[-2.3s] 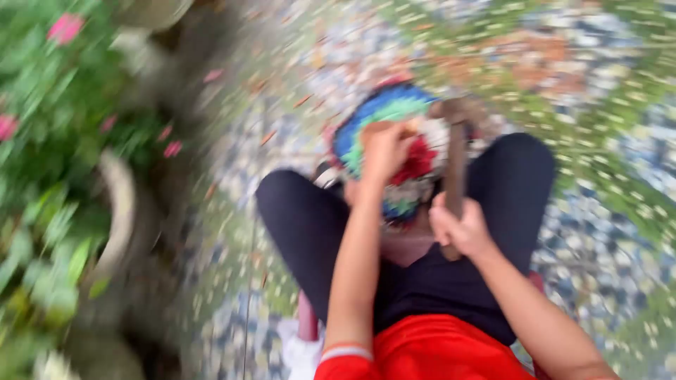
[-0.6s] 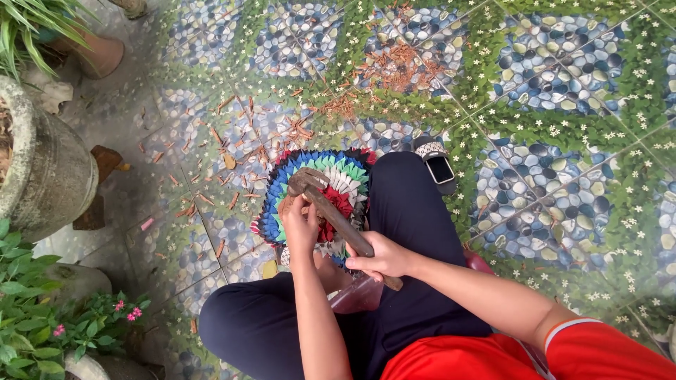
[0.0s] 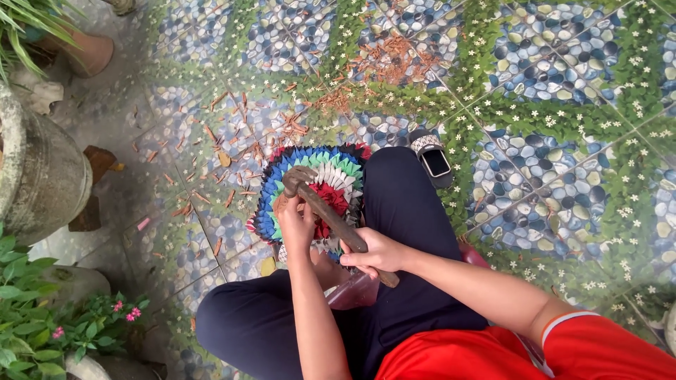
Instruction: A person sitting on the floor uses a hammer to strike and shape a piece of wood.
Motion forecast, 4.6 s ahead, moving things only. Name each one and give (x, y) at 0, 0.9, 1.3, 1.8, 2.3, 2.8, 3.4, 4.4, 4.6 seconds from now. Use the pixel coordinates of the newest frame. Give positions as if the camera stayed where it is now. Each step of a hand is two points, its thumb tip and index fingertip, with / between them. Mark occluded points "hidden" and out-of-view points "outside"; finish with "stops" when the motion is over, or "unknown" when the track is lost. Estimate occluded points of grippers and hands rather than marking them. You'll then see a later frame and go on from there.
claw hammer with wooden handle: (331, 216) (338, 205) (332, 214) (337, 212) (332, 219) (351, 209) (381, 250) (343, 212) (354, 218)
wooden-handled chisel: (296, 199) (303, 192) (302, 193) (299, 192) (303, 192) (303, 188) (310, 187) (303, 186) (305, 184)
left hand: (306, 202)/(305, 190) (309, 196)/(304, 189) (308, 197)/(305, 193) (306, 197)/(298, 187) (310, 196)/(301, 185) (312, 195)/(300, 186) (319, 188)/(311, 178) (312, 191)/(303, 185) (313, 190)/(305, 183)
right hand: (342, 262)/(349, 257) (345, 254)/(351, 255) (344, 254)/(349, 254) (342, 257)/(353, 261) (341, 257)/(351, 258) (352, 250)/(361, 255) (356, 239)/(376, 250) (344, 244)/(352, 248) (349, 244)/(354, 246)

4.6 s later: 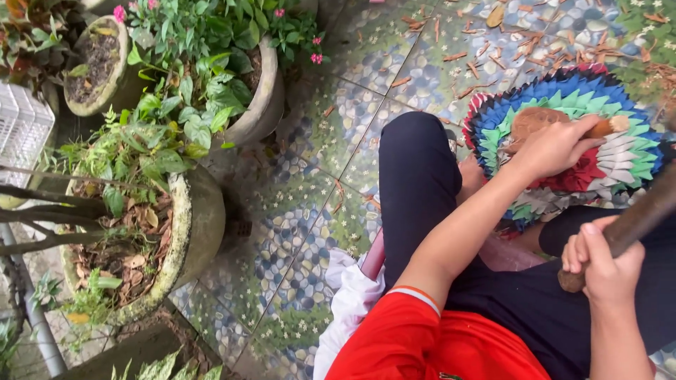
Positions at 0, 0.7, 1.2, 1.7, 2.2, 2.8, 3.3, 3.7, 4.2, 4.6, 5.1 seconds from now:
claw hammer with wooden handle: (640, 216) (637, 205) (635, 200) (618, 232) (600, 217) (613, 220) (638, 192) (652, 200) (612, 184) (645, 197) (630, 187)
right hand: (587, 225)/(590, 232) (577, 226)/(579, 237) (578, 223)/(581, 231) (579, 228)/(582, 237) (571, 222)/(570, 228) (574, 223)/(577, 231) (578, 229)/(580, 235) (586, 230)/(584, 235) (574, 219)/(575, 225) (589, 225)/(586, 239) (574, 223)/(575, 236)

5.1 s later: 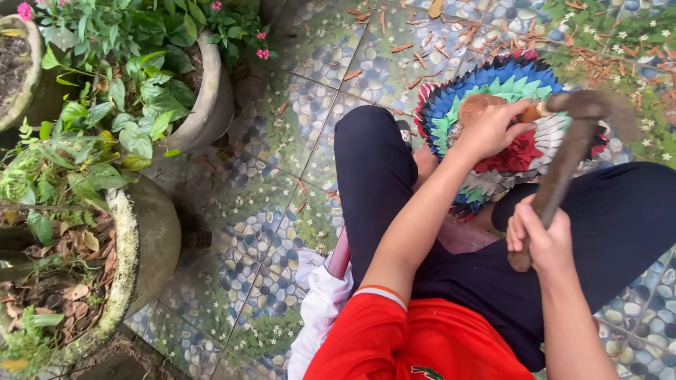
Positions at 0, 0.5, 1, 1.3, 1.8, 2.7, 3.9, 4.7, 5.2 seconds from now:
claw hammer with wooden handle: (564, 167) (577, 171) (580, 168) (585, 173) (560, 166) (555, 168) (570, 167) (562, 172) (555, 175)
right hand: (519, 204)/(521, 216) (522, 212)/(528, 223) (524, 206)/(526, 207) (529, 201)/(530, 212) (512, 207)/(515, 216) (512, 207)/(516, 219) (524, 206)/(524, 212) (516, 208)/(518, 222) (512, 215)/(515, 231)

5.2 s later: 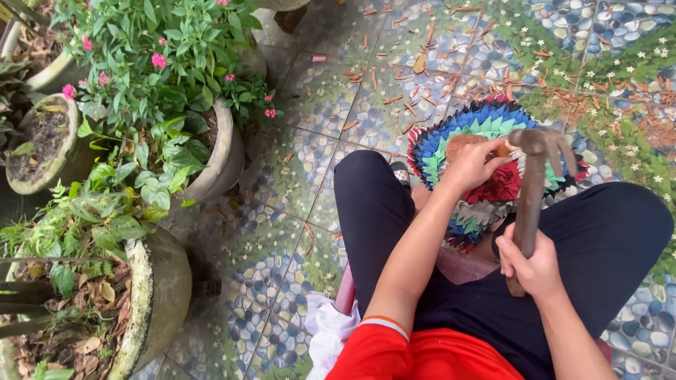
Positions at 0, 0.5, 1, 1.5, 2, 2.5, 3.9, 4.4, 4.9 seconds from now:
claw hammer with wooden handle: (530, 198) (540, 195) (541, 194) (541, 192) (543, 200) (541, 200) (546, 198) (527, 196) (544, 198)
right hand: (498, 237)/(504, 252) (508, 228)/(513, 242) (505, 231)/(514, 242) (503, 230)/(509, 242) (504, 234)/(507, 244) (505, 235)/(508, 248) (507, 235)/(512, 245) (499, 231)/(511, 251) (508, 233)/(511, 242)

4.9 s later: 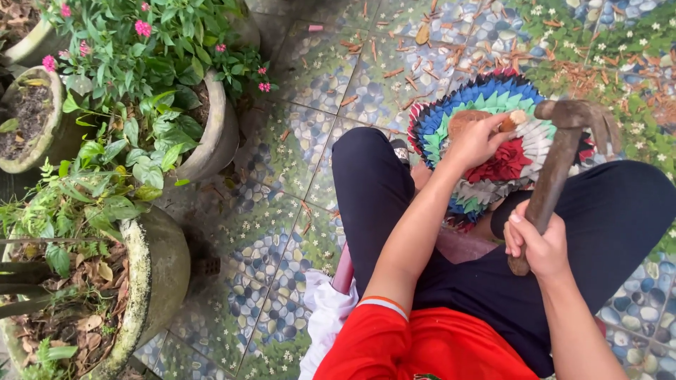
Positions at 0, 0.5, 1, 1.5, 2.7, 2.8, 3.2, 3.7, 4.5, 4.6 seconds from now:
claw hammer with wooden handle: (551, 177) (544, 173) (537, 176) (553, 179) (540, 177) (549, 179) (560, 176) (541, 176) (534, 179) (527, 178)
left hand: (511, 133)/(514, 116) (519, 137)/(515, 122) (515, 136)/(509, 130) (514, 137)/(506, 130) (514, 136)/(508, 129) (514, 137)/(509, 125) (513, 138)/(513, 122) stops

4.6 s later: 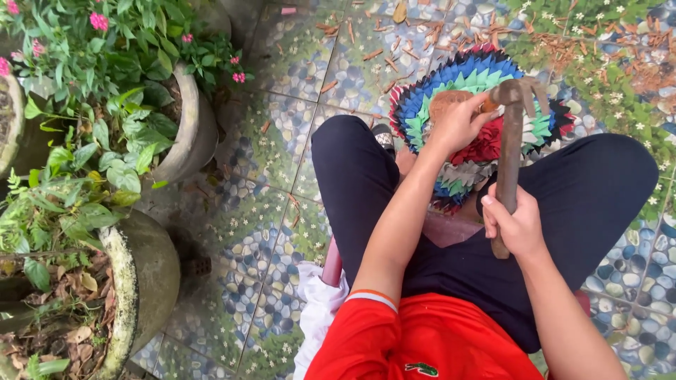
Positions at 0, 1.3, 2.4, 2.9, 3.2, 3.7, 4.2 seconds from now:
claw hammer with wooden handle: (508, 158) (515, 154) (523, 159) (523, 156) (528, 156) (523, 155) (529, 150)
left hand: (497, 117)/(496, 102) (497, 118)/(494, 104) (499, 115)/(489, 112) (502, 115)/(488, 116) (502, 113)/(491, 111) (497, 116)/(492, 101) (492, 111)/(493, 93)

